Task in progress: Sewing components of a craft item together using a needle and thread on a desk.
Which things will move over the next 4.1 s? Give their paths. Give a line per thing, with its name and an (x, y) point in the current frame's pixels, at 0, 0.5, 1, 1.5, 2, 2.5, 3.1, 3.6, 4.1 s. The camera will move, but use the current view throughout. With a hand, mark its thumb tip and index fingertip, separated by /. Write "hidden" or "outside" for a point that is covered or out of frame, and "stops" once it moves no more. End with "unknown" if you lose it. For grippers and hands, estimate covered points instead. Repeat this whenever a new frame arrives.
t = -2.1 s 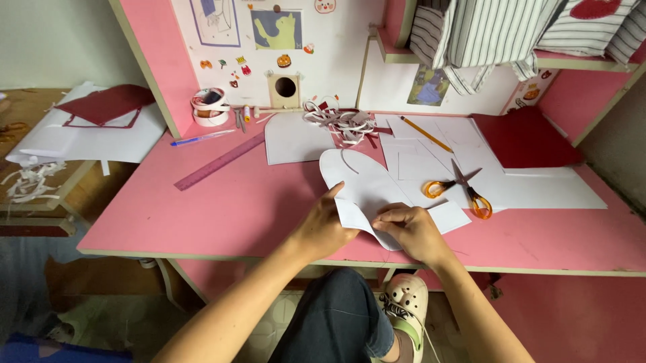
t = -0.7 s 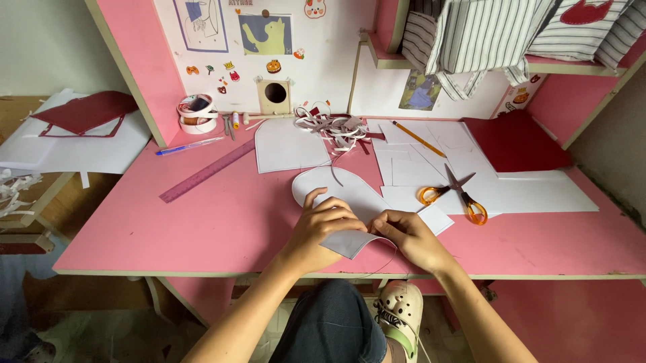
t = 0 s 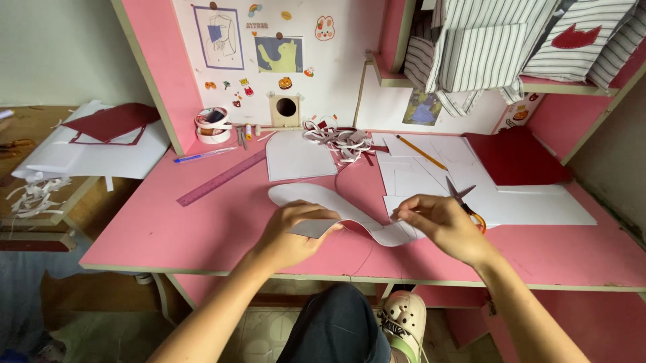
red and white stitched craft panel: (338, 210) (333, 222) (343, 197) (337, 209) (337, 199) (349, 197) (300, 179) (334, 204) (316, 200)
sewing needle with thread: (392, 217) (433, 207) (451, 214) hidden hidden hidden (469, 216) (406, 224) (517, 234)
left hand: (332, 225)/(339, 221) (313, 227)/(337, 217) (325, 185)/(311, 210) (320, 200)/(301, 225) (317, 193)/(308, 220) (325, 190)/(325, 195) (282, 162)/(277, 166) (316, 205)/(315, 201) (302, 198)/(296, 194)
right hand: (400, 215)/(395, 217) (448, 214)/(431, 199) (427, 218)/(442, 174) (446, 226)/(436, 186) (438, 197)/(456, 177) (442, 202)/(427, 205) (477, 220)/(467, 214) (412, 219)/(403, 223) (515, 233)/(510, 240)

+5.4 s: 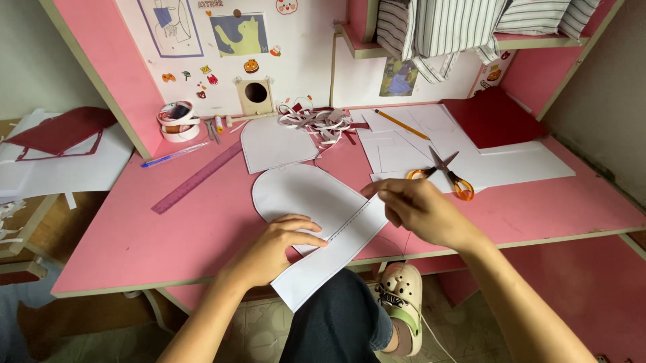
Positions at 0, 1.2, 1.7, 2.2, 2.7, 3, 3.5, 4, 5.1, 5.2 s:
red and white stitched craft panel: (319, 217) (319, 205) (323, 208) (320, 203) (316, 209) (315, 208) (315, 209) (315, 205) (325, 206) (325, 205)
sewing needle with thread: (370, 198) (346, 214) (330, 228) (410, 240) (344, 214) (334, 218) (337, 215) (345, 215) (499, 228) (490, 221)
left hand: (311, 266)/(319, 249) (311, 214)/(316, 212) (325, 221)/(328, 217) (312, 234)/(330, 224) (316, 253)/(327, 241) (316, 253)/(325, 242) (317, 250)/(326, 240) (318, 248)/(324, 239) (316, 246)/(333, 236) (315, 247)/(334, 236)
right hand: (385, 193)/(365, 196) (340, 233)/(353, 213) (338, 244)/(326, 231) (419, 240)/(413, 201) (350, 206)/(336, 205) (333, 214)/(325, 211) (338, 208)/(327, 206) (347, 216)/(347, 189) (514, 224)/(484, 225) (498, 223)/(470, 215)

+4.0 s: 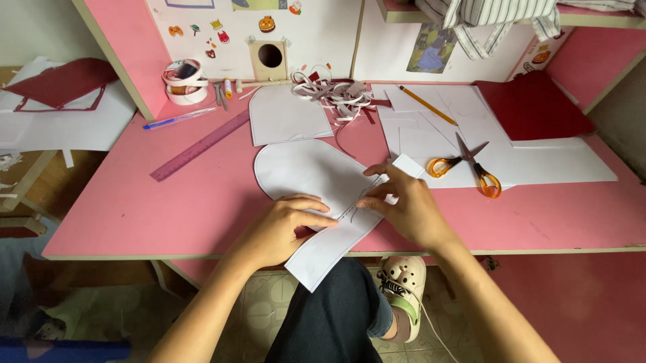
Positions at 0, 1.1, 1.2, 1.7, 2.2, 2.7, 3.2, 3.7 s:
sewing needle with thread: (357, 205) (536, 239) (527, 230) (443, 208) (443, 232) (497, 270) (494, 284) (463, 185)
left hand: (324, 237)/(332, 229) (322, 235)/(342, 227) (321, 236)/(343, 226) (323, 240)/(340, 226) (441, 243)/(444, 189) (492, 277)/(500, 241) (463, 251)/(480, 244) (457, 254)/(466, 254)
right hand: (360, 206)/(363, 175) (558, 238)/(518, 233) (538, 234)/(502, 220) (458, 214)/(435, 186) (467, 240)/(439, 194) (515, 279)/(489, 225) (512, 301)/(489, 297) (476, 180)/(469, 170)

